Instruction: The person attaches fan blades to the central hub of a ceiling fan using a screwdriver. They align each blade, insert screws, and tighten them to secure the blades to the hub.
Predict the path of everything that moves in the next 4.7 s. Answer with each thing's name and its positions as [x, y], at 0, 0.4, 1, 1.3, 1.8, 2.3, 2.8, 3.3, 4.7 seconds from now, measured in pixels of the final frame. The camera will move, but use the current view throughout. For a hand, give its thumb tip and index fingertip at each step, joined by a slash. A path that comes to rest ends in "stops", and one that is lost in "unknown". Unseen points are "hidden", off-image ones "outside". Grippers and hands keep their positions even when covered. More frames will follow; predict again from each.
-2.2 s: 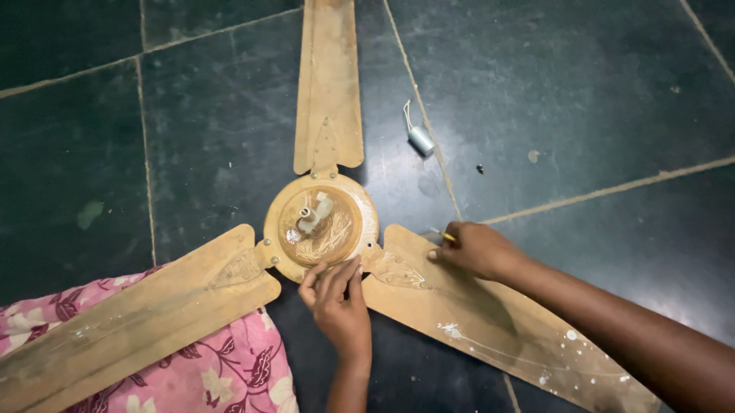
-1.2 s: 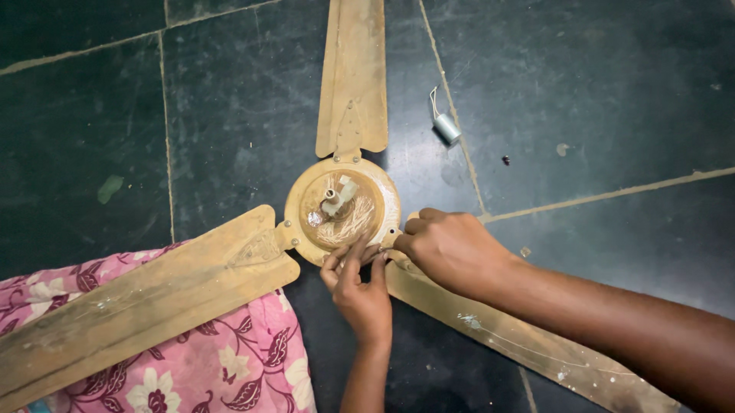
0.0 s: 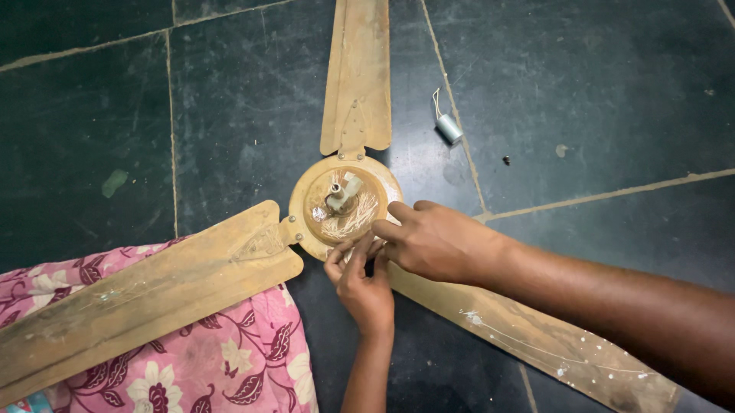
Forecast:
yellow-handled screwdriver: hidden hidden hidden hidden [497, 256] [651, 341] [616, 257] [557, 191] [456, 388]
small metal screw: hidden hidden hidden hidden hidden hidden [450, 288] [399, 288] [436, 370]
left hand: [382, 255]/[370, 232] [384, 253]/[371, 236] [389, 252]/[380, 242] [386, 251]/[380, 241] [398, 262]/[383, 245] [409, 269]/[401, 260] [453, 302]/[438, 279] [403, 301]/[392, 277] [430, 362]/[419, 343]
right hand: [408, 259]/[415, 252] [396, 250]/[400, 241] [401, 244]/[401, 236] [413, 243]/[408, 234] [504, 264]/[520, 251] [667, 352]/[673, 322] [674, 263]/[642, 239] [570, 220]/[549, 228] [462, 410]/[469, 389]

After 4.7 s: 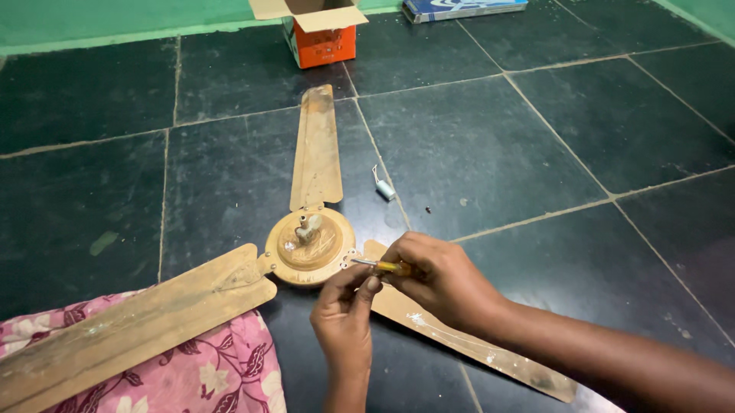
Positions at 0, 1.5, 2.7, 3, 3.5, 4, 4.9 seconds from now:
yellow-handled screwdriver: [385, 266] [398, 247] [412, 231] [420, 229] [529, 232] [387, 204] [391, 234]
tan fan blade: [450, 335] [450, 335] [450, 335] [454, 313] [445, 319] [445, 319] [431, 286]
small metal screw: [376, 272] [380, 274] [393, 261] [403, 258] [516, 274] [394, 233] [375, 250]
left hand: [373, 280]/[366, 269] [377, 279]/[371, 263] [351, 288]/[327, 271] [364, 292]/[365, 286] [358, 299]/[319, 285] [391, 308]/[339, 279] [358, 279]/[368, 290]
right hand: [389, 279]/[391, 265] [389, 271]/[385, 265] [402, 263]/[398, 258] [411, 258]/[409, 254] [534, 279]/[531, 268] [400, 235]/[397, 223] [378, 249]/[382, 246]

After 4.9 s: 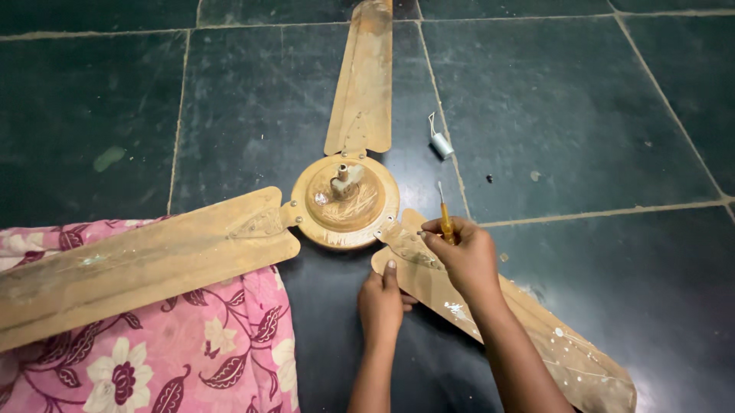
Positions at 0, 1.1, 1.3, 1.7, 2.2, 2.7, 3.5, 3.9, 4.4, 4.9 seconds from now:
yellow-handled screwdriver: [446, 218] [372, 229] [366, 236] [360, 228] [372, 218] [427, 194] [443, 211] [408, 205] [398, 209] [391, 209]
tan fan blade: [505, 312] [467, 324] [473, 321] [478, 322] [511, 309] [524, 329] [515, 327] [504, 320] stops
small metal screw: [420, 233] hidden hidden hidden hidden [380, 234] stops
right hand: [427, 235]/[431, 230] [380, 240]/[387, 232] [383, 243]/[379, 233] [378, 233]/[377, 230] [380, 233]/[388, 228] [415, 205]/[422, 212] [461, 216]/[460, 197] [416, 206]/[413, 190] [406, 210]/[400, 195] [394, 208]/[388, 197]

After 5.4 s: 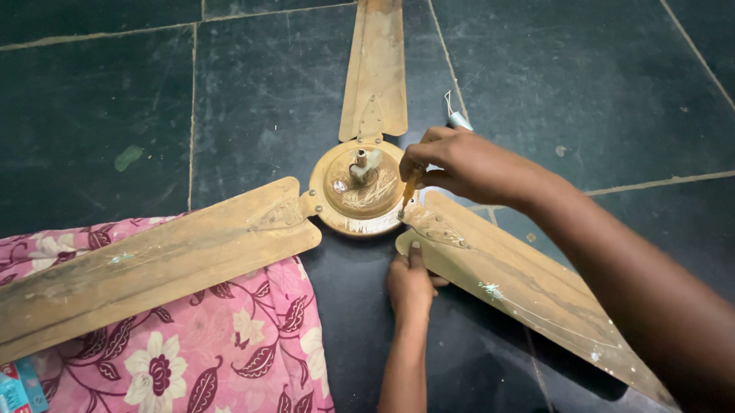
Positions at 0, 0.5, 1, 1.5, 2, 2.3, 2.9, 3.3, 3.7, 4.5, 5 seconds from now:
yellow-handled screwdriver: [410, 187] [407, 188] [403, 203] hidden hidden hidden hidden hidden [417, 204] [413, 211] [410, 215]
tan fan blade: [532, 291] [531, 290] [529, 295] [541, 314] stops
left hand: [415, 241]/[429, 252] [415, 239]/[426, 250] [416, 243]/[424, 263] [421, 230]/[388, 212] [408, 232]/[404, 224] [411, 236]/[403, 216] [423, 237]/[396, 213] [416, 235]/[408, 219] [390, 240]/[365, 216] [395, 230]/[386, 210] [417, 230]/[389, 204]
right hand: [415, 185]/[405, 174] [412, 185]/[426, 163] [389, 192]/[434, 188] [390, 202]/[438, 207] [400, 240]/[417, 226] [432, 253]/[419, 237] [396, 209]/[436, 218] [417, 250]/[400, 224] [423, 192]/[444, 181] [386, 229]/[411, 237] [441, 229]/[419, 205]

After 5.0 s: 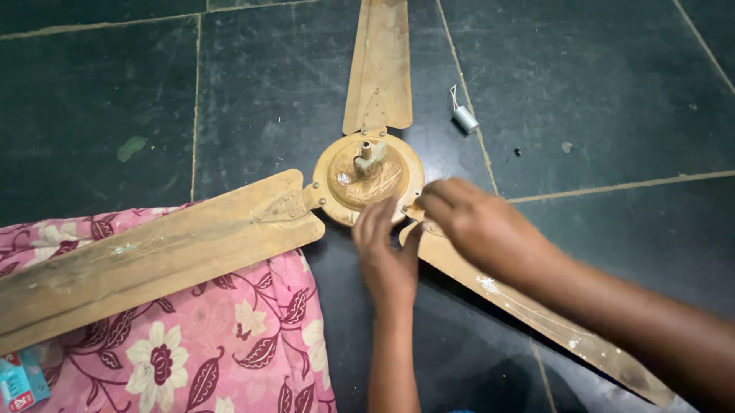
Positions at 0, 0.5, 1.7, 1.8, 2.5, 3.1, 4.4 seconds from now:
tan fan blade: [528, 309] [529, 304] [535, 296] [532, 300] [497, 287] [593, 300] [526, 289]
left hand: [420, 225]/[392, 199] [418, 261]/[394, 227] [427, 266]/[395, 228] [429, 268]/[396, 227] [382, 228]/[365, 207] [416, 247]/[400, 220] [435, 260]/[405, 225]
right hand: [445, 223]/[423, 200] [425, 205]/[444, 197] [411, 222]/[410, 219] [408, 232]/[408, 224] [421, 229]/[430, 232] [418, 227]/[422, 225] [439, 208]/[433, 209]

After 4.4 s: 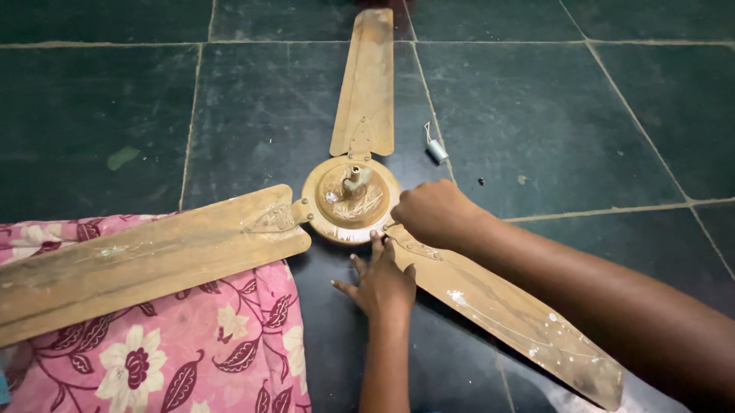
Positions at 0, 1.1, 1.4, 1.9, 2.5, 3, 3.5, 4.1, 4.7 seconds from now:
tan fan blade: [498, 307] [498, 307] [498, 307] [498, 307] [498, 307] [488, 296] [490, 313] [447, 299] [477, 322]
left hand: [412, 269]/[386, 237] [410, 266]/[381, 232] [409, 266]/[380, 233] [409, 264]/[381, 233] [408, 264]/[381, 233] [409, 267]/[381, 235] [352, 243]/[331, 224] [376, 270]/[353, 226] [390, 273]/[348, 230]
right hand: [417, 220]/[412, 221] [404, 212]/[397, 216] [408, 215]/[394, 216] [407, 216]/[392, 215] [402, 220]/[396, 221] [399, 214]/[398, 214] [390, 244]/[398, 245] [392, 233]/[394, 227] [402, 256]/[405, 249]

